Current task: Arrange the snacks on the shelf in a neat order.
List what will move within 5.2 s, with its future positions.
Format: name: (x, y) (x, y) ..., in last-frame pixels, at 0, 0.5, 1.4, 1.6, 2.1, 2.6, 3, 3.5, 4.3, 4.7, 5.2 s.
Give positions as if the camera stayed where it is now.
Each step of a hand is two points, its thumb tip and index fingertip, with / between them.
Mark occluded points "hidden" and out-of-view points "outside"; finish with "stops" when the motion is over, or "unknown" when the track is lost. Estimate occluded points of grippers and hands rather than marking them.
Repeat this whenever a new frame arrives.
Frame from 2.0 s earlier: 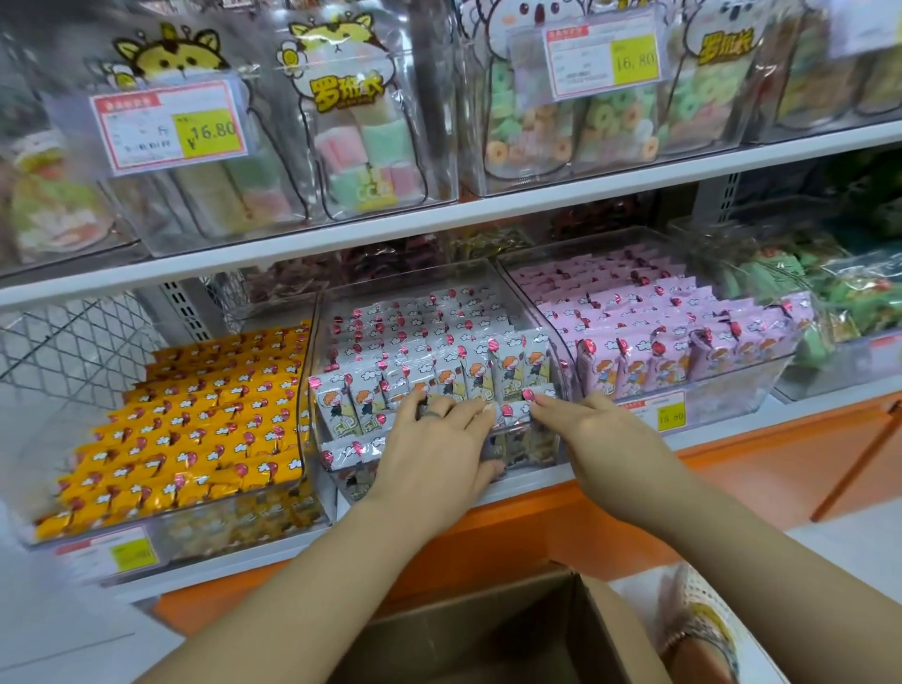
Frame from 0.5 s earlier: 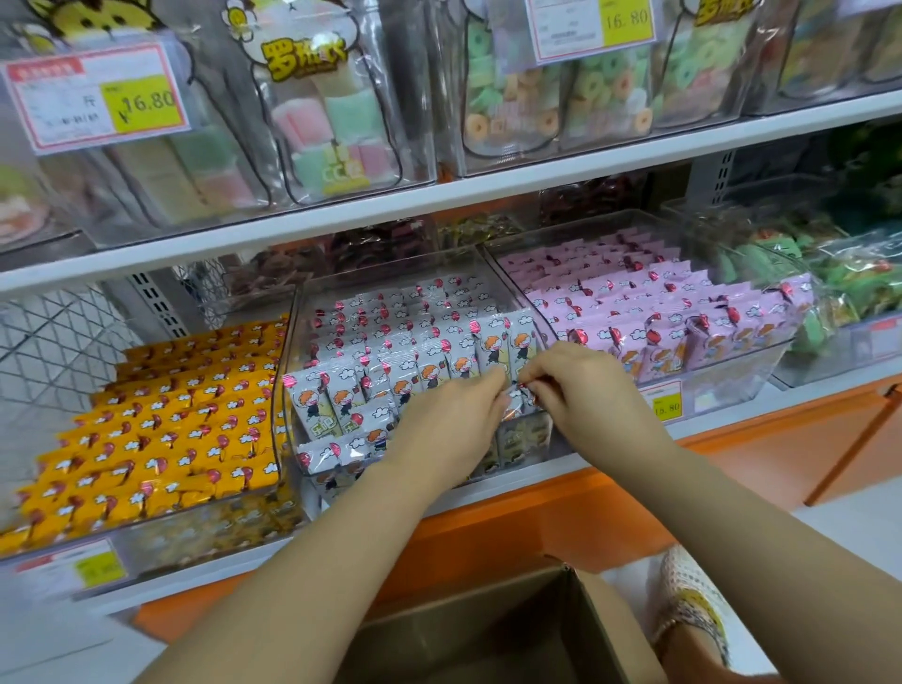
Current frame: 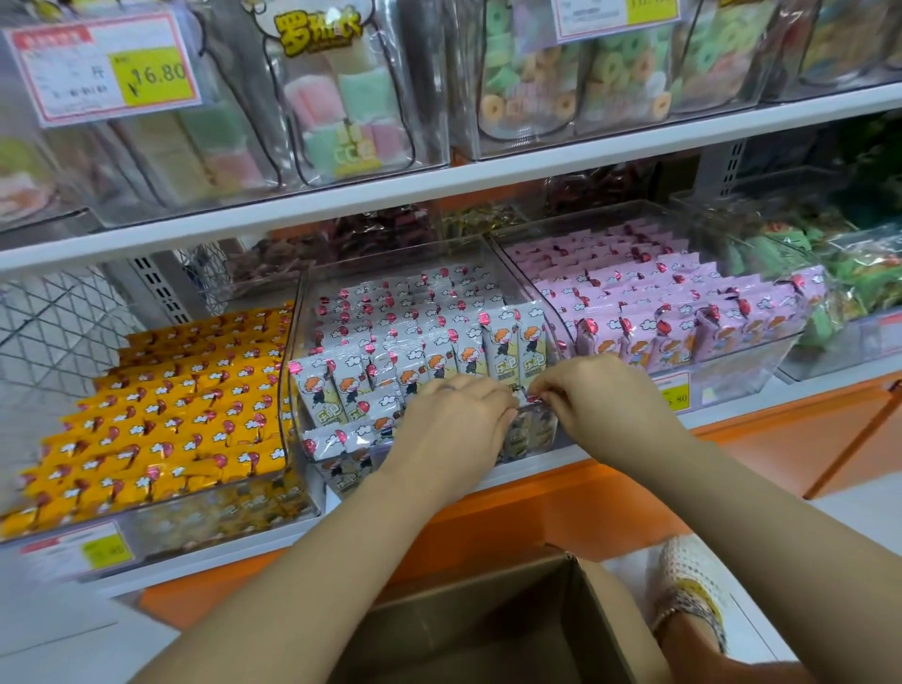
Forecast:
white snack packet: (531, 338) (531, 338) (531, 359) (527, 353) (519, 349) (512, 358) (510, 353) (519, 359) hidden hidden hidden
white snack packet: (316, 391) (316, 391) (316, 391) (316, 391) (316, 391) (316, 391) (316, 391) (316, 391) (363, 394) (358, 382) (358, 403)
left hand: (512, 404)/(516, 400) (504, 361)/(515, 329) (538, 387)/(538, 334) (495, 311)/(507, 300) (505, 343)/(506, 346) (497, 342)/(508, 345) (504, 377)/(501, 350) (511, 402)/(509, 360) (389, 422)/(391, 357) (345, 380)/(356, 352) (327, 403)/(351, 364)
right hand: (541, 373)/(520, 376) (556, 404)/(516, 366) (559, 374)/(538, 344) (550, 365)/(530, 332) (551, 411)/(516, 364) (548, 420)/(512, 373) (541, 403)/(521, 365) (531, 423)/(518, 393) (444, 394)/(450, 364) (381, 385)/(378, 383) (366, 441)/(386, 393)

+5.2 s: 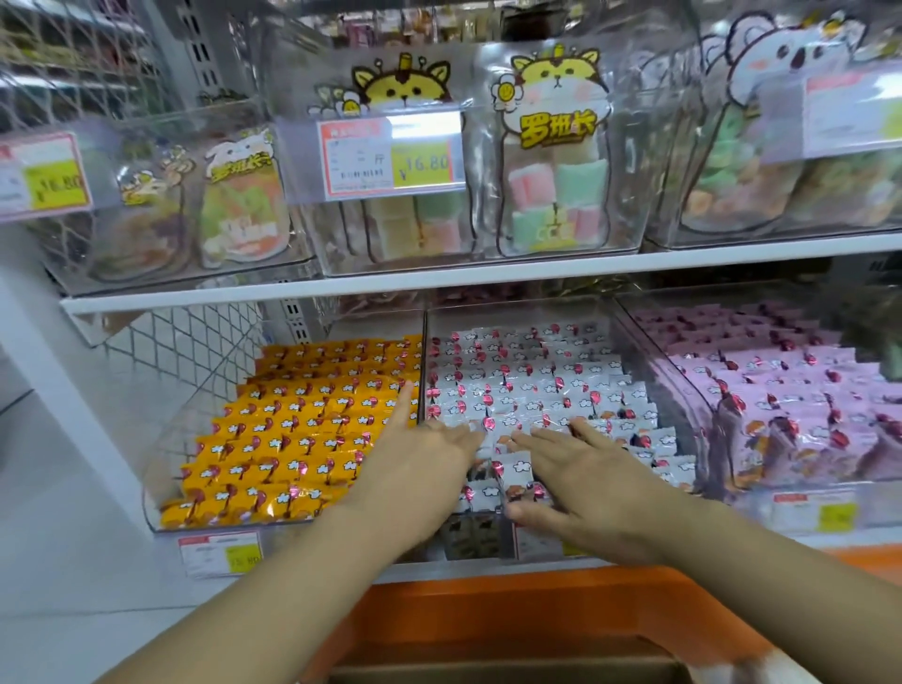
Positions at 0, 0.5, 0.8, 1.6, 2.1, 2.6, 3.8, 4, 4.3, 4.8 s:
white snack packet: (481, 454) (483, 459) (485, 466) (482, 477) (489, 471) (484, 457) (478, 452) (483, 441) hidden hidden
left hand: (458, 452)/(481, 416) (476, 482)/(486, 421) (497, 496)/(490, 432) (483, 453)/(473, 456) (476, 504)/(474, 502) (471, 490)/(463, 448) (479, 454)/(473, 422) (483, 437)/(485, 401) (528, 421)/(511, 385) (538, 427)/(525, 419)
right hand: (506, 504)/(510, 450) (506, 517)/(483, 429) (504, 482)/(479, 430) (514, 496)/(498, 465) (514, 507)/(492, 485) (501, 457)/(493, 435) (485, 482)/(484, 425) (504, 458)/(494, 411) (522, 429)/(532, 380) (545, 439)/(535, 409)

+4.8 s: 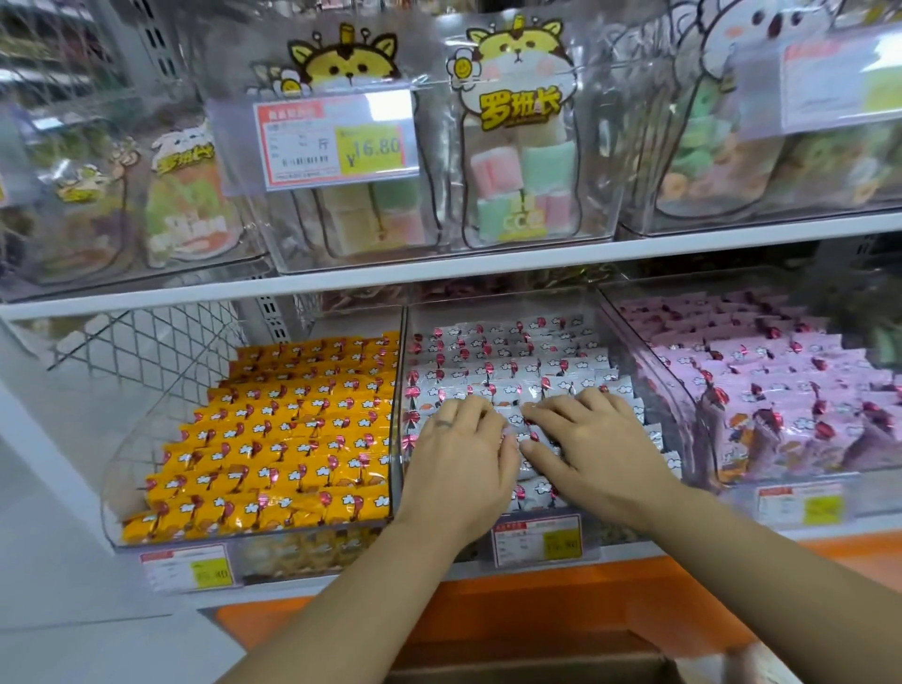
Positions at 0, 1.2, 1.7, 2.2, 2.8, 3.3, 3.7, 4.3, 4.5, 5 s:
pink snack packet: (730, 437) (730, 437) (730, 437) (730, 437) (730, 437) (730, 437) (720, 428) (727, 436) (734, 443) (753, 449)
pink snack packet: (768, 441) (768, 441) (768, 441) (768, 441) (768, 441) (768, 441) (770, 432) (757, 437) (777, 442) (805, 448)
left hand: (516, 427)/(505, 417) (499, 365)/(485, 339) (505, 363)/(485, 359) (515, 416)/(501, 380) (529, 438)/(520, 406) (540, 442)/(531, 390) (724, 387)/(731, 340) (774, 433)/(759, 392) (782, 448)/(771, 408) (770, 409)/(765, 394)
right hand: (523, 438)/(515, 406) (524, 371)/(526, 341) (515, 373)/(517, 356) (532, 442)/(533, 387) (560, 474)/(537, 427) (566, 516)/(541, 466) (752, 375)/(722, 343) (769, 433)/(744, 379) (785, 447)/(763, 387) (793, 453)/(759, 402)

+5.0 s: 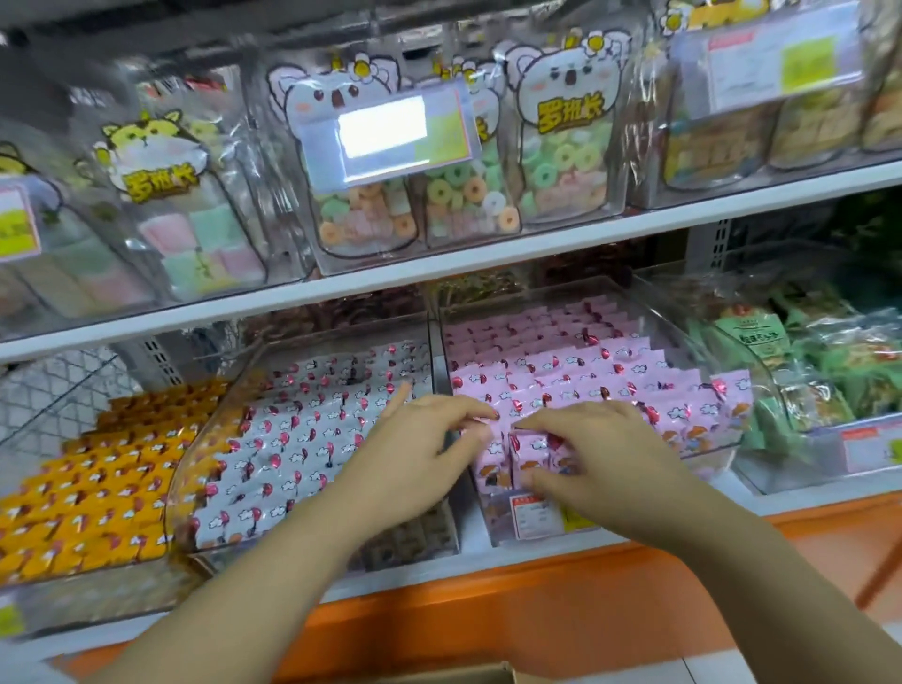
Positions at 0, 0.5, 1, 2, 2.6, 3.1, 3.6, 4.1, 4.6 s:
pink snack packet: (490, 458) (489, 468) (489, 468) (510, 441) (488, 454) (488, 465) (499, 476) (497, 469) (483, 465)
pink snack packet: (531, 454) (533, 459) (533, 459) (530, 437) (523, 455) (526, 463) (526, 472) (518, 464) hidden
left hand: (491, 419)/(504, 405) (506, 407)/(508, 396) (491, 407)/(489, 416) (506, 475)/(501, 430) (506, 457)/(510, 416) (502, 470)/(500, 436) (503, 467)/(503, 439) (493, 469)/(497, 468) (611, 499)/(596, 409)
right hand: (504, 460)/(496, 413) (521, 413)/(520, 413) (530, 412)/(526, 427) (556, 504)/(533, 446) (505, 455)/(489, 412) (513, 465)/(508, 439) (516, 461)/(512, 442) (534, 473)/(528, 478) (652, 459)/(631, 415)

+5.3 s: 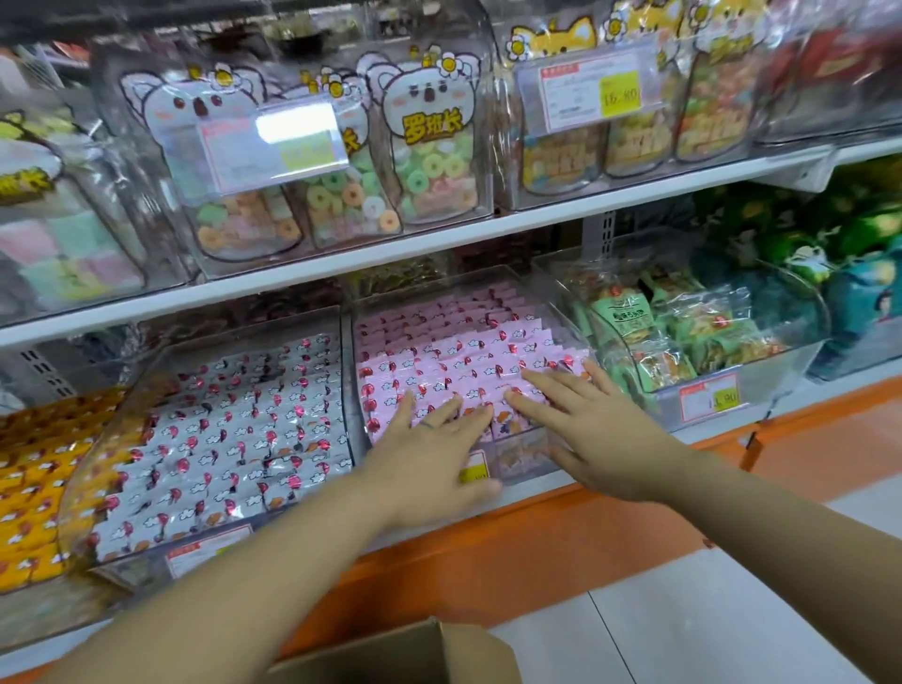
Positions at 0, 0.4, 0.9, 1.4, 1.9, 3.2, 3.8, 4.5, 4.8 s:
pink snack packet: (575, 362) (579, 371) (582, 392) (581, 390) (570, 402) (568, 391) (565, 380) (576, 400) (574, 399)
left hand: (504, 478)/(493, 398) (588, 387)/(582, 331) (592, 396)/(585, 365) (588, 392)/(581, 367) (572, 401)/(571, 374) (551, 369)/(546, 378) (562, 376)/(564, 357) (569, 416)/(571, 397) (576, 405)/(570, 399)
right hand: (547, 440)/(512, 397) (600, 385)/(578, 350) (618, 403)/(592, 381) (614, 395)/(593, 386) (594, 380)/(576, 381) (563, 395)/(570, 363) (561, 386)/(575, 369) (572, 403)/(570, 379) (572, 403)/(573, 377)

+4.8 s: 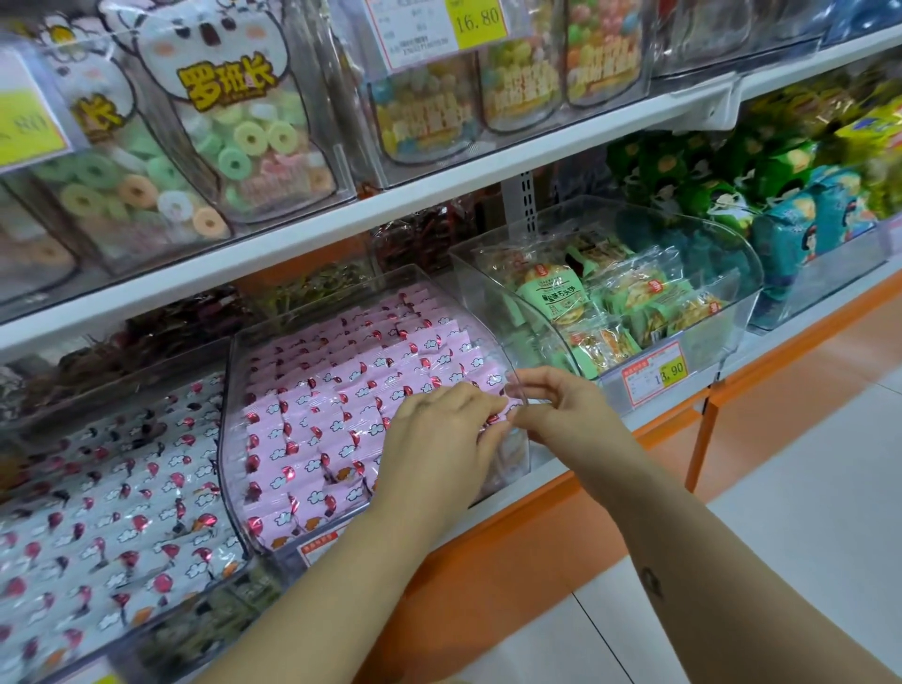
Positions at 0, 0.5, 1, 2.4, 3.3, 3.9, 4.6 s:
pink snack packet: (502, 409) (499, 410) (496, 408) (461, 408) stops
left hand: (508, 413)/(504, 405) (505, 409)/(505, 411) (474, 418)/(487, 368) (435, 519)/(428, 427) (391, 420)/(361, 364) stops
right hand: (508, 409)/(502, 378) (511, 401)/(499, 379) (511, 387)/(502, 374) (471, 468)/(436, 427) (382, 375)/(389, 336) (379, 339)/(407, 332) (372, 333)/(406, 352)

